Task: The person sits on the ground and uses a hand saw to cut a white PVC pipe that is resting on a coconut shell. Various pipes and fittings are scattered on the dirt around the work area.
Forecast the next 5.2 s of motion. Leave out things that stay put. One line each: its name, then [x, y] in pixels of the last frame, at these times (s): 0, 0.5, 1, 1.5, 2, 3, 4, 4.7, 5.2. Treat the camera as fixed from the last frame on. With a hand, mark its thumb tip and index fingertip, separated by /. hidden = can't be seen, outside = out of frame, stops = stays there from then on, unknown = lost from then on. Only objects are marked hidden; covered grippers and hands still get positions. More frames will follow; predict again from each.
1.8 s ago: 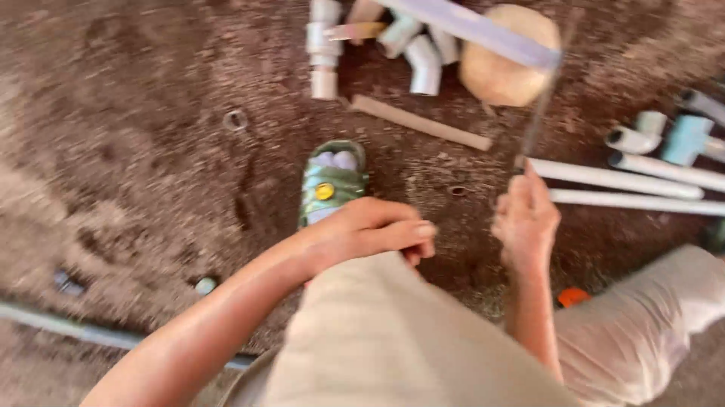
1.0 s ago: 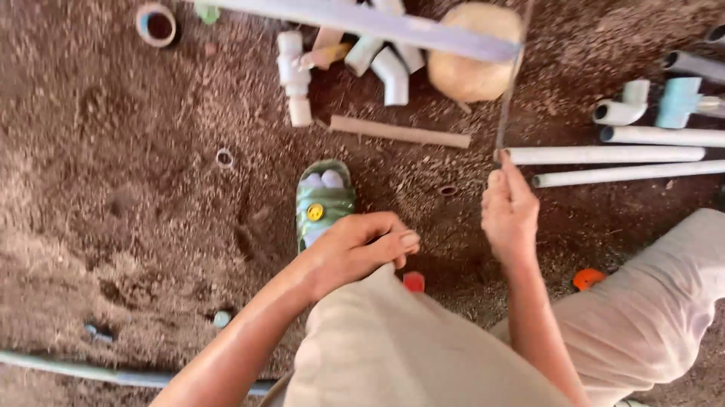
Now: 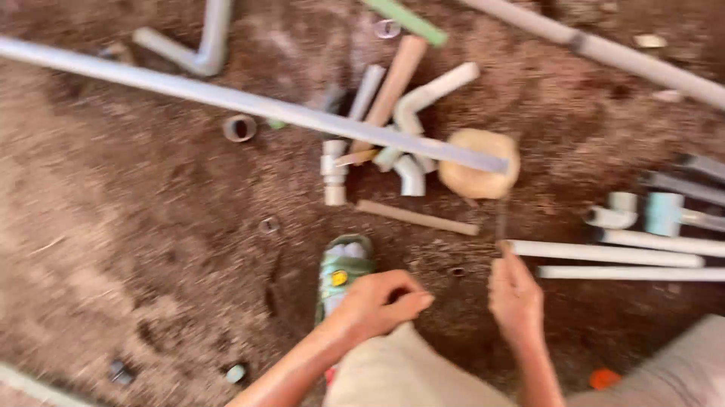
thin hacksaw blade: [504, 203] [512, 191] [512, 192] [505, 190] [515, 197] [509, 202] [519, 189] stops
long pale grey PVC pipe: [252, 104] [252, 104] [252, 104] [276, 106] [281, 105] [287, 107] stops
left hand: [428, 300]/[422, 304] [412, 294]/[409, 306] [402, 292]/[404, 298] [458, 194]/[442, 184] [493, 166]/[492, 149] [495, 166]/[486, 148] stops
right hand: [498, 264]/[502, 245] [500, 267]/[506, 243] [501, 265]/[505, 244] [497, 262]/[494, 244] [509, 258]/[506, 237] [497, 254]/[497, 235] [514, 258]/[509, 238] [509, 262]/[506, 240] [507, 256]/[502, 240]

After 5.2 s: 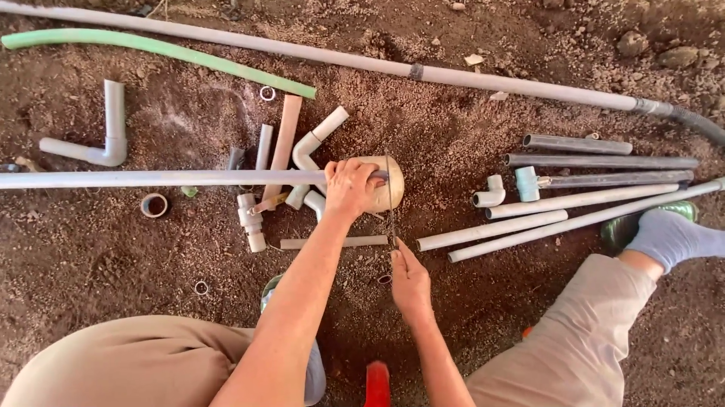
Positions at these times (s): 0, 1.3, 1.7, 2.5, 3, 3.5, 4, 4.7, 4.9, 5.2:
thin hacksaw blade: [390, 196] [395, 199] [403, 206] [396, 207] [393, 178] [390, 155] [395, 197] [394, 191] [395, 195] [391, 153]
left hand: [383, 181]/[376, 168] [389, 187]/[381, 174] [385, 186]/[378, 185] [391, 187]/[382, 173] stops
right hand: [394, 255]/[394, 243] [402, 259]/[402, 249] [411, 265]/[416, 250] [401, 263]/[400, 250] [397, 233]/[400, 221] [391, 202]/[396, 197] [404, 260]/[405, 248] [399, 256]/[403, 244] [403, 253]/[404, 241] [395, 204]/[400, 196]

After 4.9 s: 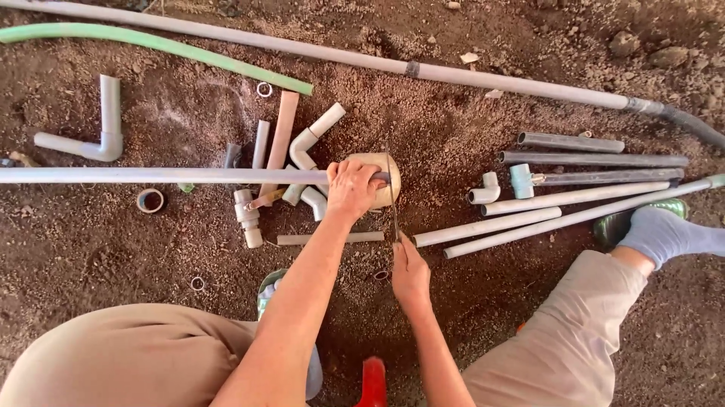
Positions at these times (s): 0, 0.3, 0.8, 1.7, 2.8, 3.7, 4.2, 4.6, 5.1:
thin hacksaw blade: [392, 191] [388, 150] [392, 187] [389, 156] [390, 179] [393, 203] [387, 150] [393, 203] [388, 165]
right hand: [400, 248]/[401, 236] [392, 200]/[397, 193] [398, 238]/[400, 227] [393, 203]/[397, 193] [393, 237]/[397, 224] [397, 261]/[401, 248] [391, 201]/[395, 190] [396, 262]/[402, 248] [390, 219]/[394, 209]

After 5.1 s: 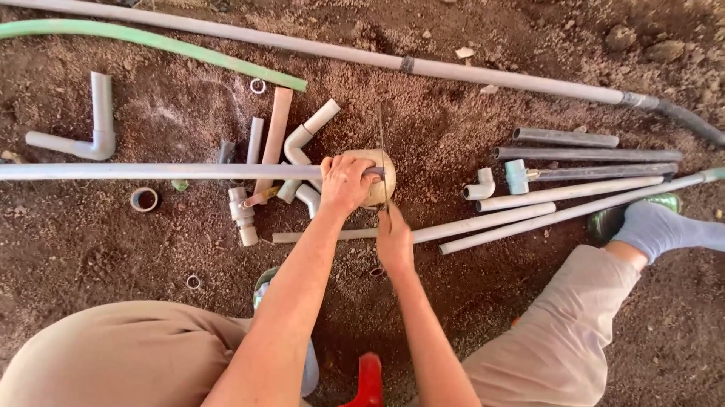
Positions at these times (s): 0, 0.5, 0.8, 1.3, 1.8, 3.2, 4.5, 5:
right hand: [384, 214]/[389, 204] [385, 199]/[391, 188] [384, 213]/[389, 202] [385, 197]/[392, 188] [392, 200]/[390, 190] [388, 210]/[391, 199] [390, 209]/[393, 199] [387, 216]/[391, 206]

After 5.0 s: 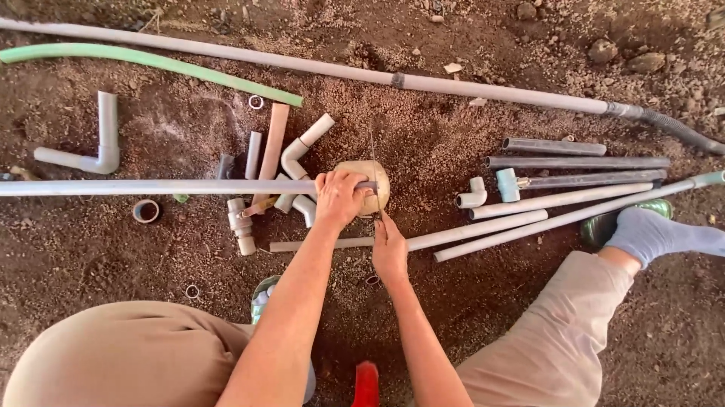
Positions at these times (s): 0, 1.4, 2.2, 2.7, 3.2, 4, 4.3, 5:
thin hacksaw blade: [375, 170] [374, 167] [374, 166] [391, 166] [381, 203] [372, 162] [378, 197] [380, 209]
right hand: [380, 223]/[384, 214] [380, 220]/[380, 211] [386, 217]/[381, 215] [403, 219]/[395, 214] [396, 259]/[391, 250] [383, 211]/[378, 208] [387, 251]/[382, 244] [390, 267]/[387, 257]

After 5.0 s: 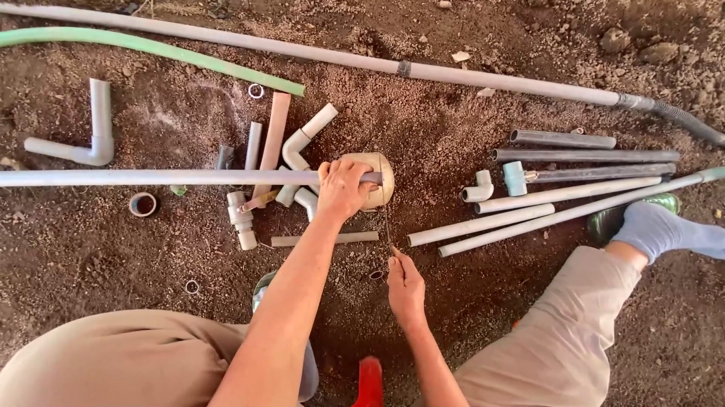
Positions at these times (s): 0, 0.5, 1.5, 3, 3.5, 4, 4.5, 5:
thin hacksaw blade: [385, 203] [384, 202] [380, 152] [380, 165] [384, 202] [385, 208] [379, 155] [385, 201]
right hand: [395, 263]/[392, 252] [396, 260]/[391, 250] [389, 201]/[382, 202] [387, 221]/[389, 217] [387, 262]/[391, 253] [396, 269]/[393, 257] [388, 206]/[382, 208] [398, 256]/[394, 249]

